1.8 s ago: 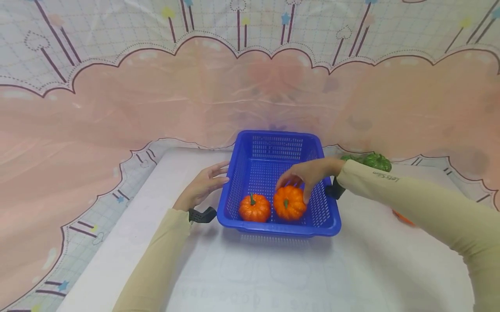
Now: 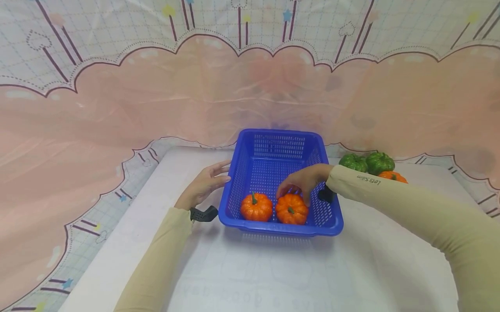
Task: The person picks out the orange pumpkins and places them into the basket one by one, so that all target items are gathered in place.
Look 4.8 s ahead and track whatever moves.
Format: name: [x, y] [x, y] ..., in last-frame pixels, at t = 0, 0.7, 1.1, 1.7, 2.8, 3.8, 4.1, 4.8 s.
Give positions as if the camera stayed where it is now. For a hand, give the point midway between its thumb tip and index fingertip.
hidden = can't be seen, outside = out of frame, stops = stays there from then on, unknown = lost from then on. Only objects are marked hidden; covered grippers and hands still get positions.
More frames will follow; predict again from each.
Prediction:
right hand: [285, 204] [287, 202] [287, 200] [286, 195] [296, 172] [312, 155] [320, 156] [342, 156]

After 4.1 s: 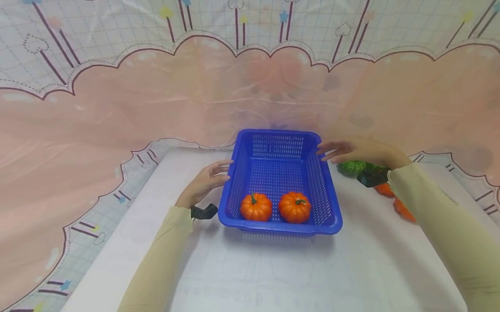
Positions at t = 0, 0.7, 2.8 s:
right hand: [318, 156] [340, 155] [412, 180]

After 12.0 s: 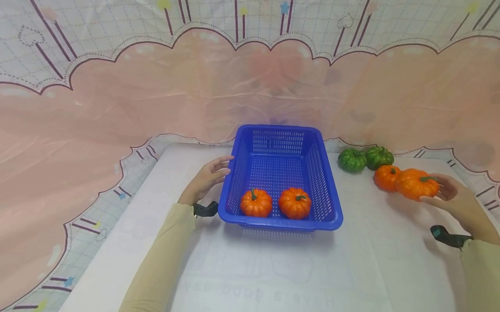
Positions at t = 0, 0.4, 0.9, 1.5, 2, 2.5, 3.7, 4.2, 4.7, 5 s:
small orange pumpkin: [417, 185] [413, 175] [408, 164] [400, 153] [390, 146] [377, 141] [341, 129] [327, 126] [315, 123] [307, 126]
right hand: [417, 184] [411, 175] [407, 163] [400, 152] [390, 146] [372, 142] [341, 128] [325, 123] [314, 121] [305, 124]

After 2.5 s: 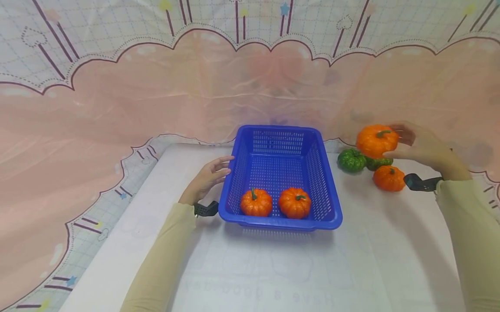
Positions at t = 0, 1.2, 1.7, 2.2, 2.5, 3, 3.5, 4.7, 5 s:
small orange pumpkin: [377, 141] [340, 129] [326, 126] [315, 124] [307, 126] [291, 134] [282, 137] [270, 143] [265, 143]
right hand: [371, 142] [340, 128] [325, 123] [314, 121] [305, 124] [289, 132] [278, 134] [268, 140] [264, 141]

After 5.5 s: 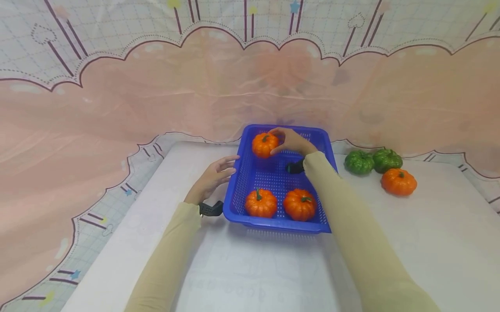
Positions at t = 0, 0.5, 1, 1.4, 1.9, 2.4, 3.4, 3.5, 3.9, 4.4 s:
small orange pumpkin: [266, 146] [267, 149] [265, 154] [266, 157] [267, 160] stops
right hand: [264, 143] [265, 147] [264, 151] [264, 154] [265, 157] [265, 156] [266, 159] [266, 159] [266, 156] [266, 147]

